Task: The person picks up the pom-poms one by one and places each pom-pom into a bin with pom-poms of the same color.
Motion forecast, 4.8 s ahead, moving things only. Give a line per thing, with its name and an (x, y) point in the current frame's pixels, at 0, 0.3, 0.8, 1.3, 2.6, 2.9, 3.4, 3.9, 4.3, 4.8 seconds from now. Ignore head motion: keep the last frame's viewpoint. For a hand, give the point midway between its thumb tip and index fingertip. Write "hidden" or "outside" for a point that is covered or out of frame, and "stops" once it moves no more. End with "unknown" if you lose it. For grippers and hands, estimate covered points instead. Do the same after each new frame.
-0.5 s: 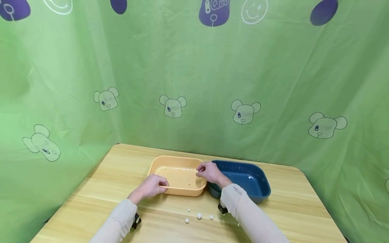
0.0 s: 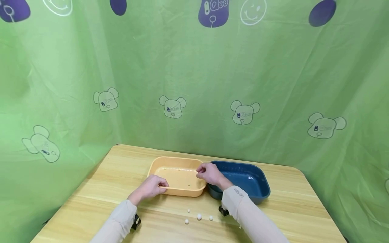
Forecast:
right hand: (206, 173) (209, 175) (219, 186) (228, 197) (235, 214) stops

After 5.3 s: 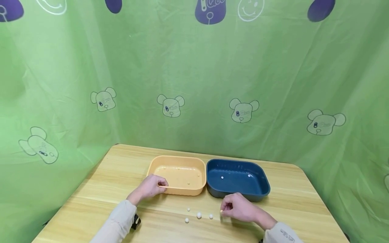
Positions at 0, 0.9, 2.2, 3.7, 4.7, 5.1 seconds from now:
small yellow pom-pom: (221, 211) (215, 202) (204, 186) (196, 178) (197, 172) (196, 170)
right hand: (231, 211) (223, 201) (213, 186) (206, 178) (206, 172) (205, 170)

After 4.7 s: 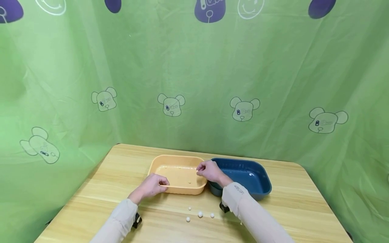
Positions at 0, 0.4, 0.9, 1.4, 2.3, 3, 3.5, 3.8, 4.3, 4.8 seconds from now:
small yellow pom-pom: (198, 171) (196, 169) (195, 168) (191, 179) stops
left hand: (178, 187) (178, 187) (178, 187) (178, 187) (179, 187) (189, 191) (196, 213) (197, 218) stops
right hand: (207, 171) (206, 169) (205, 168) (205, 167) (208, 168) (231, 175) (253, 190) (259, 191) stops

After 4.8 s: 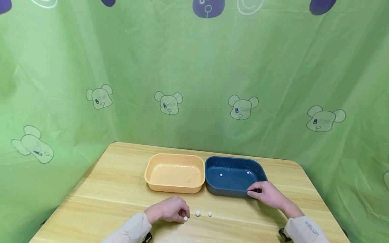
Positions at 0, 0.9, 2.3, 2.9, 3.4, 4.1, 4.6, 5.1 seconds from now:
medium white pom-pom: (185, 219) (190, 216) (207, 185) (210, 180) (212, 176) (215, 178) (215, 176) (216, 174)
left hand: (196, 218) (199, 217) (217, 186) (219, 181) (222, 178) (225, 179) (224, 177) (225, 176)

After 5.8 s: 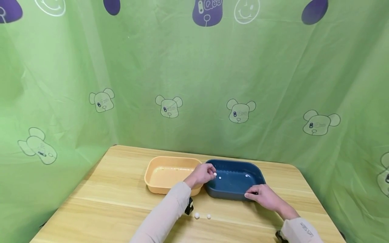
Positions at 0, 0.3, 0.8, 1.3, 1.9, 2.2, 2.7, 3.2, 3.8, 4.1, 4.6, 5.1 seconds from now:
medium white pom-pom: (215, 174) (218, 184) stops
small white pom-pom: (187, 209) (187, 209) (187, 209) (187, 209) (187, 209) (187, 209) (187, 209) (186, 210) (187, 212) (188, 209) (194, 206) (198, 201)
left hand: (224, 174) (222, 174) (215, 187) (201, 202) (196, 207) (196, 208) (196, 210) (196, 209) (197, 211) (198, 210) (203, 207) (207, 201)

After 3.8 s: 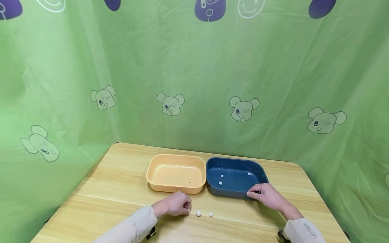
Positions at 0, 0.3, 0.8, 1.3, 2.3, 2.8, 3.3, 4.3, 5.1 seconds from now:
small white pom-pom: (189, 210) (190, 207) (196, 204) (200, 199) (209, 188) (211, 186) (215, 181) (218, 177) (218, 174)
left hand: (198, 210) (200, 208) (205, 205) (209, 200) (218, 188) (221, 186) (225, 181) (227, 177) (227, 174)

